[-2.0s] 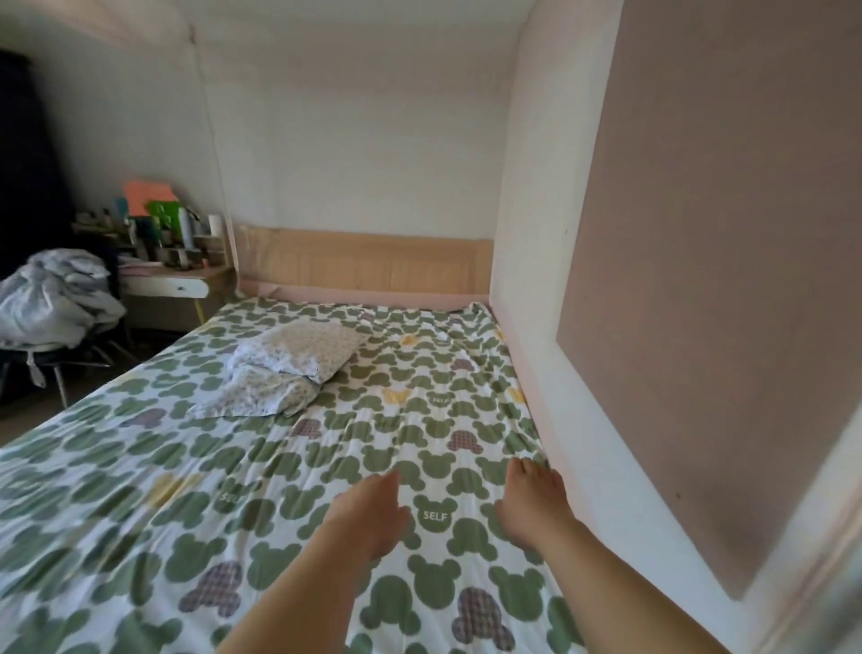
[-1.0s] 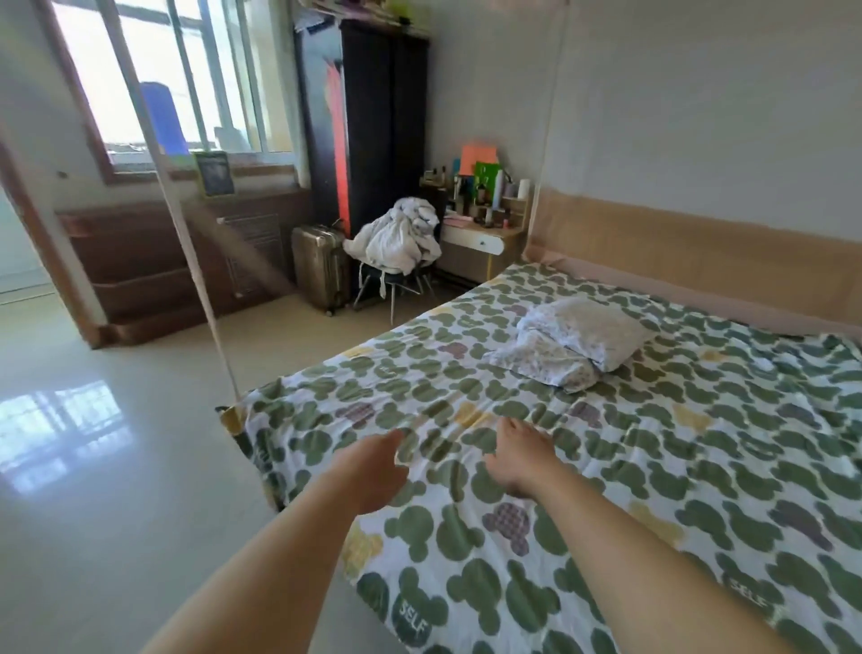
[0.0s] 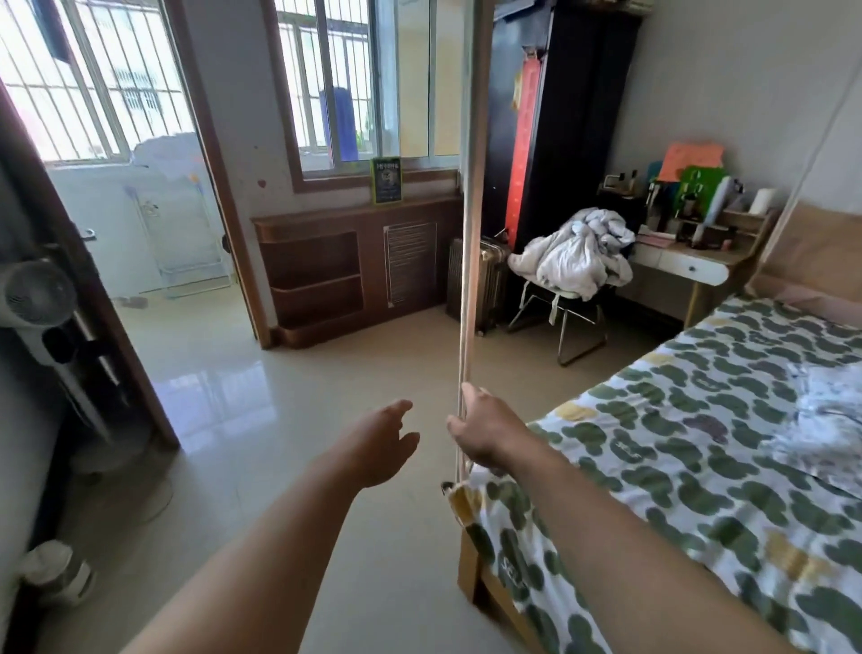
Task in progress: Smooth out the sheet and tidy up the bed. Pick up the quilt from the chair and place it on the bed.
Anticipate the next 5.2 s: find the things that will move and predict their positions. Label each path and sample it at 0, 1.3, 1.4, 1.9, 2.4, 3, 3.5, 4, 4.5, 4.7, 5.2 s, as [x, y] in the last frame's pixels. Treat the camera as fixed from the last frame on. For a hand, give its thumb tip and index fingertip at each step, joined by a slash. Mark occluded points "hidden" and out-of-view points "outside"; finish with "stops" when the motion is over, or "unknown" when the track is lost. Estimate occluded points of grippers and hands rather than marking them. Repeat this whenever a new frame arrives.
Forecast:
light grey quilt: [576, 255] [576, 255] [576, 255] [576, 255] [576, 255] [576, 255] [576, 255] [576, 255] [581, 250] [581, 244] [584, 204]
left hand: [418, 428]/[411, 395] [460, 228]/[463, 232] [473, 223]/[478, 225] [507, 205]/[512, 206] [542, 191]/[548, 192] [567, 195]/[570, 195] [572, 218]/[575, 208] [573, 236]/[580, 224] [579, 236]/[580, 236] [580, 229]/[582, 228] [587, 185]/[589, 183]
right hand: [449, 413]/[461, 386] [484, 226]/[502, 225] [497, 222]/[515, 221] [529, 207]/[542, 207] [561, 196]/[575, 197] [589, 202]/[602, 201] [584, 223]/[604, 219] [582, 239]/[605, 232] [586, 237]/[598, 237] [589, 232]/[597, 232] [598, 186]/[605, 186]

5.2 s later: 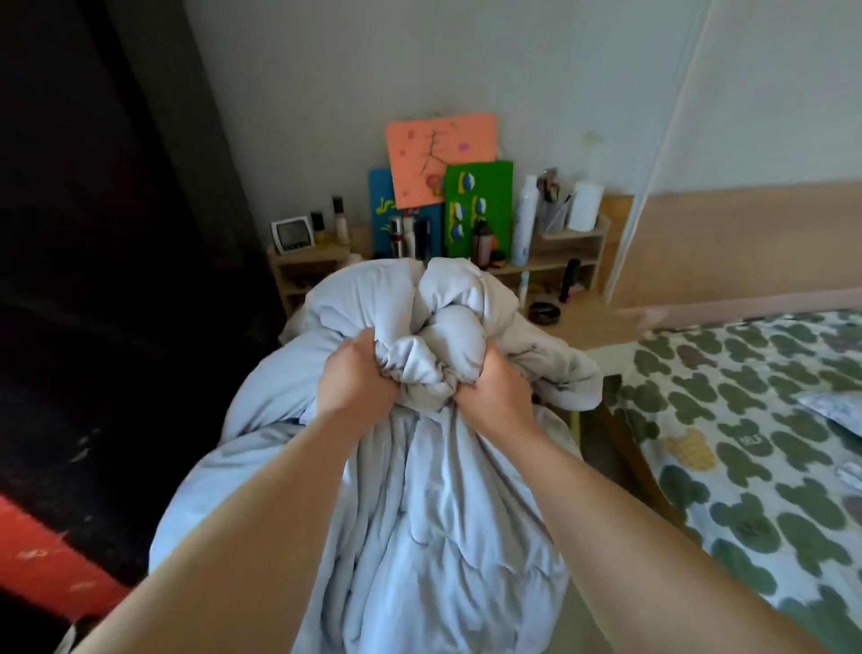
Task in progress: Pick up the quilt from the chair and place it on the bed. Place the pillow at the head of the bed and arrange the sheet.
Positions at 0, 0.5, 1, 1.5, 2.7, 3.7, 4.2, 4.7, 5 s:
light grey quilt: [404, 438] [696, 403] outside outside outside outside hidden hidden hidden
green and white patterned bed sheet: [754, 452] [754, 452] [754, 452] [754, 452] [754, 452] [754, 452] [820, 386] [831, 398] [832, 390]
left hand: [382, 374]/[379, 362] [714, 264]/[721, 240] outside outside outside [826, 335]/[826, 336] [797, 376]/[795, 367] [824, 355]/[822, 343] [828, 350]/[820, 335]
right hand: [446, 371]/[462, 354] outside outside unknown

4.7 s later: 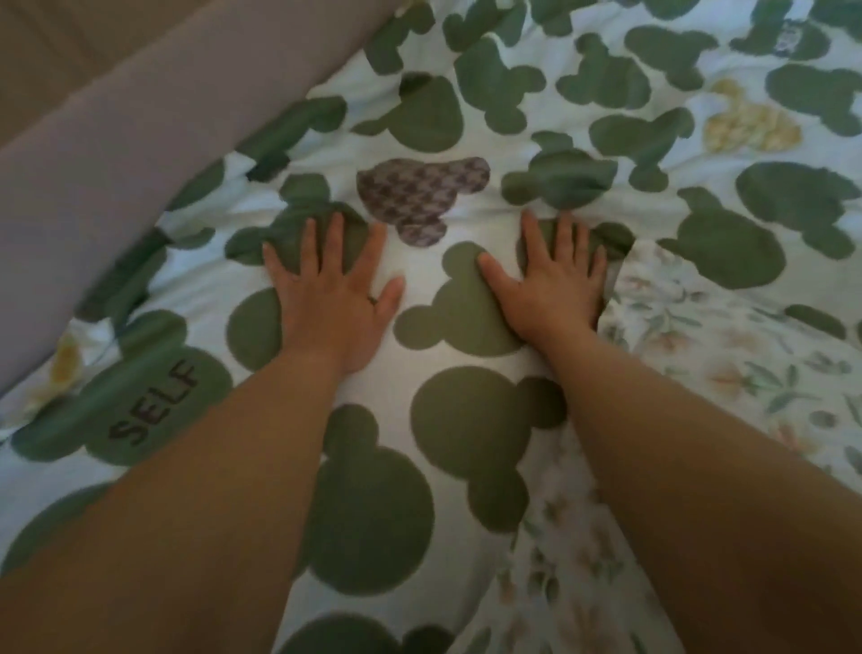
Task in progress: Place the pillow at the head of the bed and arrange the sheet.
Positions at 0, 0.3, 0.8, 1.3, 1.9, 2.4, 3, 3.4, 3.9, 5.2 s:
green and white patterned bed sheet: [471, 324] [467, 249] [529, 185] [564, 133] [577, 101] [549, 117] [560, 107] [553, 115] [619, 60] [645, 16]
left hand: [399, 274]/[377, 219] [401, 232]/[363, 174] [396, 108]/[357, 82] [403, 101]/[376, 65] [400, 74]/[382, 83] [402, 70]/[377, 61] [402, 69]/[375, 64] [400, 68]/[376, 81] outside outside
right hand: [484, 256]/[531, 208] [501, 226]/[532, 191] [512, 214]/[539, 181] [514, 221]/[539, 186] [493, 36]/[507, 38] outside [560, 37]/[577, 36] [541, 48]/[570, 21] [546, 46]/[566, 36] [556, 33]/[580, 7]

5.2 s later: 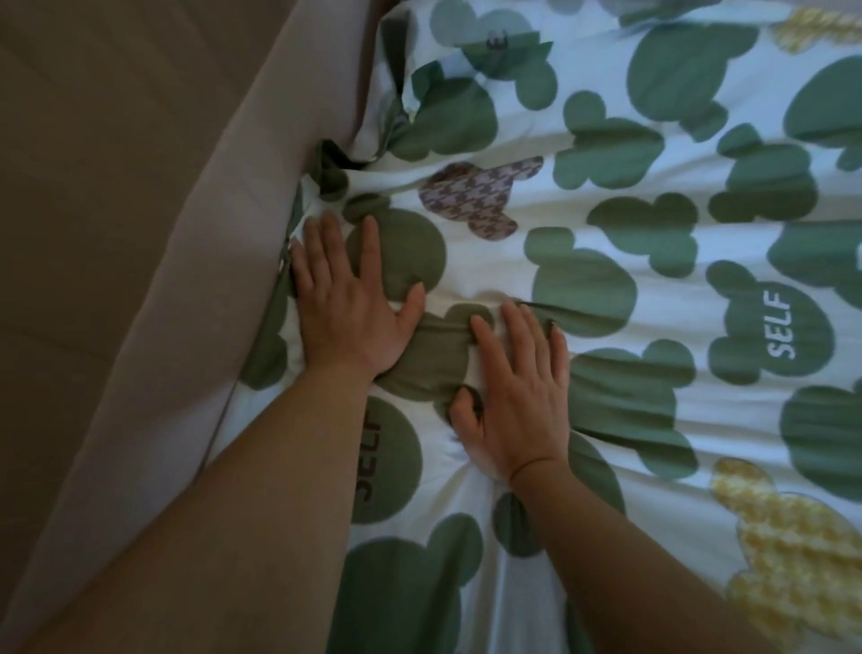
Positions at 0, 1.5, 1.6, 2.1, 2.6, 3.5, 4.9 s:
green and white patterned bed sheet: [586, 351] [518, 229] [516, 230] [510, 230] [506, 235] [576, 313] outside
left hand: [416, 285]/[363, 221] [410, 245]/[369, 188] [410, 247]/[369, 187] [410, 244]/[369, 184] [409, 244]/[369, 184] [409, 242]/[369, 185] outside
right hand: [460, 389]/[479, 320] [381, 35]/outside [366, 16]/outside outside outside [445, 309]/[479, 256] outside

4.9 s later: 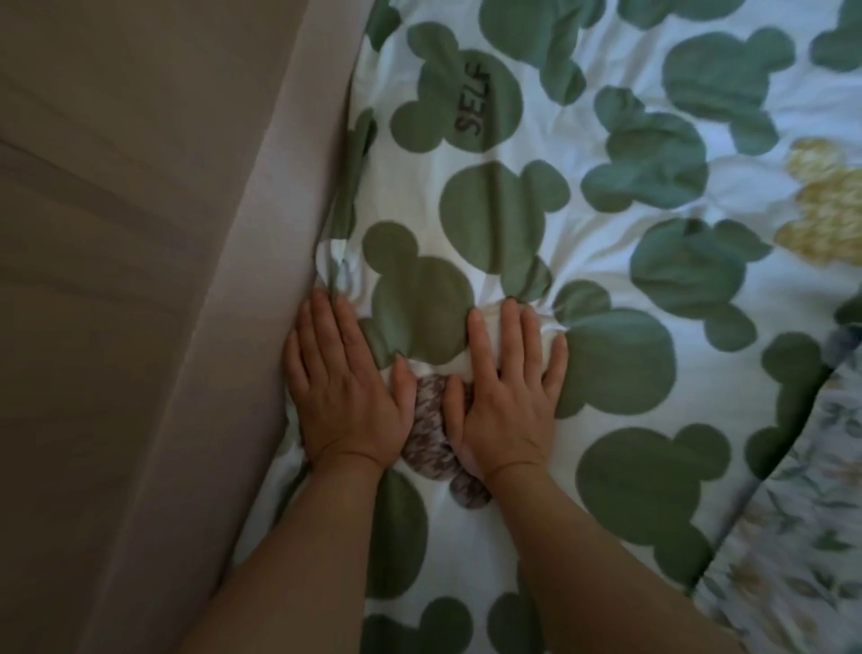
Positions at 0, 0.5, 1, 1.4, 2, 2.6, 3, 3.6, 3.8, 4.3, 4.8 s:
green and white patterned bed sheet: [566, 337] [563, 323] [546, 377] [520, 431] [489, 495] [469, 522] [456, 641] outside outside outside outside
left hand: [395, 353]/[331, 300] [395, 353]/[330, 297] [409, 381]/[397, 325] [274, 560]/[244, 517] outside/[229, 623] outside/[214, 640] outside outside outside outside outside
right hand: [456, 376]/[482, 308] [455, 376]/[480, 312] [449, 383]/[468, 321] [442, 544]/[456, 459] outside/[433, 585] outside/[425, 591] outside/[433, 625] outside outside outside outside

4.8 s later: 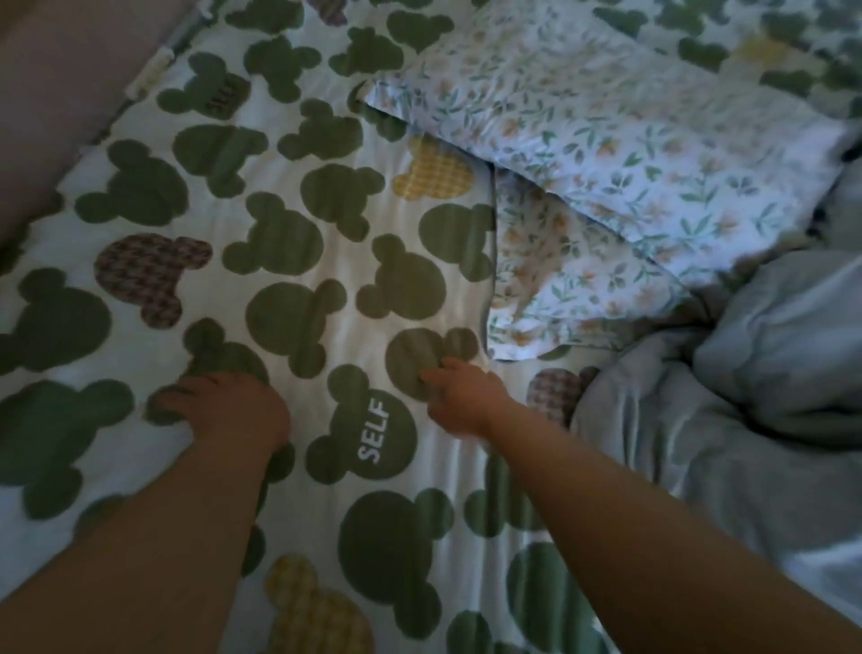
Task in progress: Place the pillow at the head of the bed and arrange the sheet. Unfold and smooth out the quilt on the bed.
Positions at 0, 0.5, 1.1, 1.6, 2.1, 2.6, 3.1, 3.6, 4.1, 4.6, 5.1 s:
light grey quilt: [748, 418] [748, 418] outside outside outside outside outside outside outside outside outside
left hand: [261, 403]/[226, 386] [670, 365]/[626, 367] outside outside outside outside outside outside outside outside outside
right hand: [428, 402]/[418, 369] outside outside outside outside outside outside outside outside outside outside

